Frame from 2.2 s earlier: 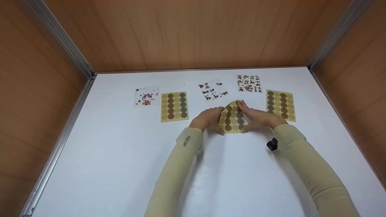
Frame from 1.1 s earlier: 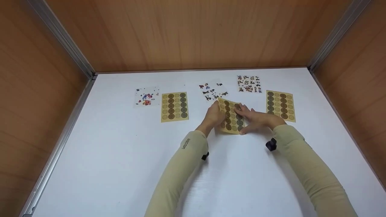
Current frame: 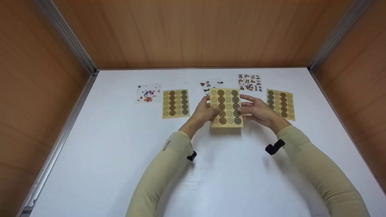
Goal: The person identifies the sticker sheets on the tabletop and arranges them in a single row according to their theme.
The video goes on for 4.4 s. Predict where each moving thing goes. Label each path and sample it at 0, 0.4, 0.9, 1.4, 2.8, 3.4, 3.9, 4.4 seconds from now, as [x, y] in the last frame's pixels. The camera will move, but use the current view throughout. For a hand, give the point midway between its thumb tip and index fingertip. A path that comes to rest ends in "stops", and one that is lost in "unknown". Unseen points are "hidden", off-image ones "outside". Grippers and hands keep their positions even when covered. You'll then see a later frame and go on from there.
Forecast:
tan sheet of round stickers: [226, 108] [218, 112] [208, 115] [184, 119] [134, 130] stops
left hand: [214, 104] [203, 109] [193, 112] [170, 116] [121, 128] stops
right hand: [235, 102] [227, 109] [217, 113] [192, 117] [145, 125] [140, 134] stops

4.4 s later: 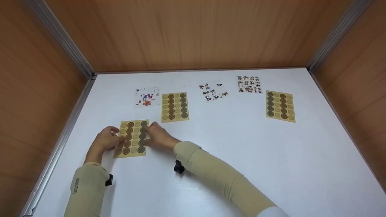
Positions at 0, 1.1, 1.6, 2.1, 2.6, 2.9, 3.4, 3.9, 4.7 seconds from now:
left hand: [120, 135] [151, 111] [162, 106] [167, 108] stops
right hand: [139, 138] [172, 109] [179, 109] unknown

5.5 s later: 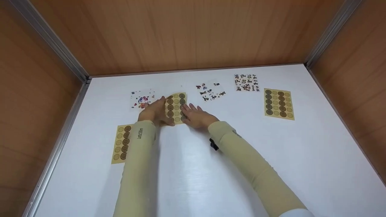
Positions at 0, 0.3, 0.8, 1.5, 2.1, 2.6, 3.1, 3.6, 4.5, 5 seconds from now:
tan sheet of round stickers: [174, 109] [174, 109] [175, 109] [175, 109] [175, 110] [176, 108] [174, 107] [174, 107] [176, 109] [173, 118]
left hand: [167, 110] [167, 112] [165, 112] [167, 112] [167, 113] [167, 108] [160, 101] [160, 102] [162, 103] [162, 115]

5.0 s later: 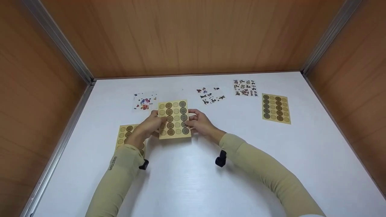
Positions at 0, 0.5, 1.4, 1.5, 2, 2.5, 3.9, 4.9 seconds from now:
tan sheet of round stickers: [174, 119] [172, 124] [166, 138] [165, 138] [164, 140] stops
left hand: [163, 116] [157, 122] [153, 134] [152, 135] [152, 135] [151, 133] [150, 132] [148, 131]
right hand: [182, 117] [180, 121] [173, 132] [172, 133] [171, 134] stops

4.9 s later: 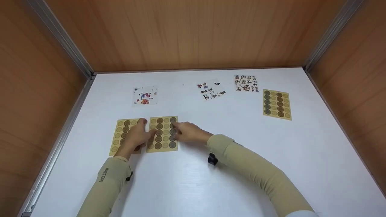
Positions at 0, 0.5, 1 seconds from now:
left hand: [148, 125] [161, 114] [209, 104]
right hand: [170, 131] [183, 128] [242, 101]

